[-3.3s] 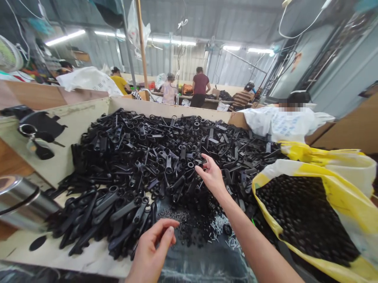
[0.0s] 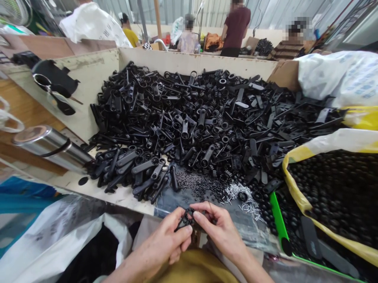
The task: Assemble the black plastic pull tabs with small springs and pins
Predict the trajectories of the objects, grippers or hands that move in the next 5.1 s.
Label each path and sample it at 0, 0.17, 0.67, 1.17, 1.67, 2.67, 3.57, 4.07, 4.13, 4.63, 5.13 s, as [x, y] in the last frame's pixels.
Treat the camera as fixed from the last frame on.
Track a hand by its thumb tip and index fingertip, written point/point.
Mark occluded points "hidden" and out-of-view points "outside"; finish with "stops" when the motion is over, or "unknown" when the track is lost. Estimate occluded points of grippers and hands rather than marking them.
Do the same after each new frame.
black plastic pull tab with ring end: [184, 220] [177, 214] [183, 199] [180, 200] [175, 201] [177, 204] [189, 209] [190, 208] [190, 208] [179, 205] [182, 206]
thin metal pick tool: [210, 210] [213, 209] [213, 205] [214, 200] [214, 195] [218, 212] hidden hidden hidden hidden [189, 209]
small black plastic ring insert: [190, 214] [183, 209] [185, 197] [182, 196] [177, 196] [180, 199] [191, 201] [186, 200] [186, 200] [182, 199] [185, 202]
left hand: [197, 226]/[193, 219] [188, 219]/[184, 214] [178, 201]/[184, 203] unknown
right hand: [195, 213]/[189, 210] [200, 209]/[194, 207] [204, 201]/[199, 202] [199, 199]/[196, 203] [193, 203]/[191, 205] [196, 210]/[192, 212] [202, 211]/[197, 209] [199, 206]/[196, 213] [199, 207]/[196, 217] [194, 223]/[187, 205] [196, 212]/[190, 215]

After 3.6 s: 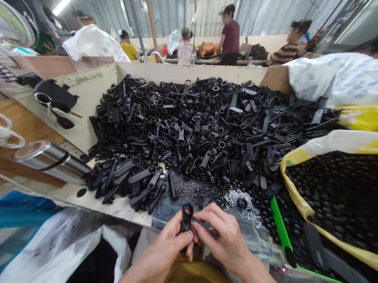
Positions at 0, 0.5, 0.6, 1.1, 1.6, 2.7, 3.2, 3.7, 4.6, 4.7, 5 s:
black plastic pull tab with ring end: [186, 219] [187, 217] [188, 218] [177, 215] [181, 216] hidden hidden [179, 218] [169, 205] [165, 204] [166, 204]
flat black plastic cover strip: hidden hidden hidden hidden hidden hidden hidden hidden [180, 220] [178, 219] [176, 211]
small black plastic ring insert: [188, 211] [184, 210] [183, 209] [180, 209] [184, 211] hidden hidden hidden hidden hidden hidden
left hand: [198, 233]/[198, 218] [189, 227]/[185, 210] [189, 226]/[184, 211] [180, 218]/[175, 208] [180, 221]/[177, 209] unknown
right hand: [198, 221]/[194, 219] [196, 216]/[194, 223] [196, 217]/[194, 227] [191, 234]/[183, 215] [193, 222]/[187, 225] unknown

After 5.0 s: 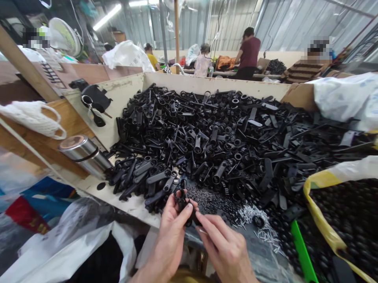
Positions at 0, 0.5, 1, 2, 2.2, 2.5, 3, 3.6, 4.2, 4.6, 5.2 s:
black plastic pull tab with ring end: [183, 208] [191, 207] [192, 207] [205, 220] [203, 222] [189, 204] [145, 163] stops
black plastic pull tab with ring end: hidden hidden hidden hidden hidden hidden hidden hidden [201, 173] [207, 206] [188, 250]
thin metal pick tool: [201, 230] [212, 236] [214, 235] [212, 216] [212, 213] [212, 209] [193, 194] [183, 198] [208, 159] [205, 168] [198, 184]
left hand: [192, 200]/[185, 193] [196, 203]/[194, 196] [198, 202]/[194, 196] [206, 225]/[196, 196] [203, 228]/[203, 203] [182, 207]/[190, 188] [149, 168]/[151, 162] [166, 190]/[170, 180] [170, 199]/[176, 190] [190, 199]/[206, 203] [189, 219]/[201, 224]
right hand: [204, 228]/[196, 215] [203, 231]/[198, 217] [207, 231]/[202, 218] [201, 218]/[207, 227] [200, 223]/[208, 234] [197, 222]/[196, 211] [189, 200]/[193, 201] [182, 202]/[181, 210] [206, 162]/[208, 170] [213, 209]/[211, 209] [201, 186]/[201, 190]

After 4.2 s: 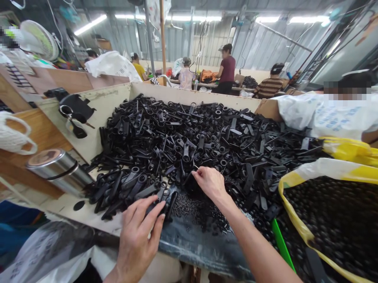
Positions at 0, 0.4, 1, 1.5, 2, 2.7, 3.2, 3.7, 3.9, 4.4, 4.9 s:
black plastic pull tab with ring end: [190, 182] [197, 216] [180, 267] outside [181, 281] [188, 256] [186, 259] [187, 267] [191, 272] [191, 276] [185, 263]
thin metal pick tool: [196, 167] [193, 177] [188, 194] [221, 234] hidden hidden hidden hidden hidden hidden [207, 239]
small black plastic ring insert: hidden hidden hidden [215, 252] [225, 248] [201, 251] [192, 250] [191, 261] [194, 266] [196, 270] [191, 261]
left hand: [160, 213]/[166, 202] [180, 210]/[196, 212] [180, 233]/[192, 236] [198, 273]/[195, 265] [194, 258]/[194, 247] [201, 257]/[199, 246] [196, 269]/[198, 248] [194, 271]/[201, 263] [195, 279]/[202, 269] [193, 280]/[202, 268] [187, 277]/[190, 258]
right hand: [195, 171]/[197, 178] [202, 218]/[201, 218] [191, 195]/[190, 199] [215, 245]/[221, 256] [224, 239]/[220, 241] [207, 247]/[199, 246] [202, 249]/[192, 253] [202, 268]/[195, 272] [205, 273]/[198, 276] [200, 265]/[198, 249] [192, 245]/[188, 249]

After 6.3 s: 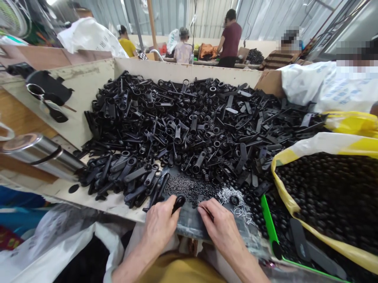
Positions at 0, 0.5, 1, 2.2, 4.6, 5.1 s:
black plastic pull tab with ring end: [178, 204] [175, 202] [171, 204] [173, 211] hidden hidden
thin metal pick tool: [209, 212] [198, 203] [207, 203] [205, 211] hidden hidden
left hand: [174, 207]/[176, 208] [174, 203]/[176, 204] [184, 199]/[181, 209] [187, 212]/[182, 217] unknown
right hand: [202, 206]/[198, 212] [198, 201]/[196, 207] [195, 204]/[193, 210] [189, 214]/[187, 219] unknown

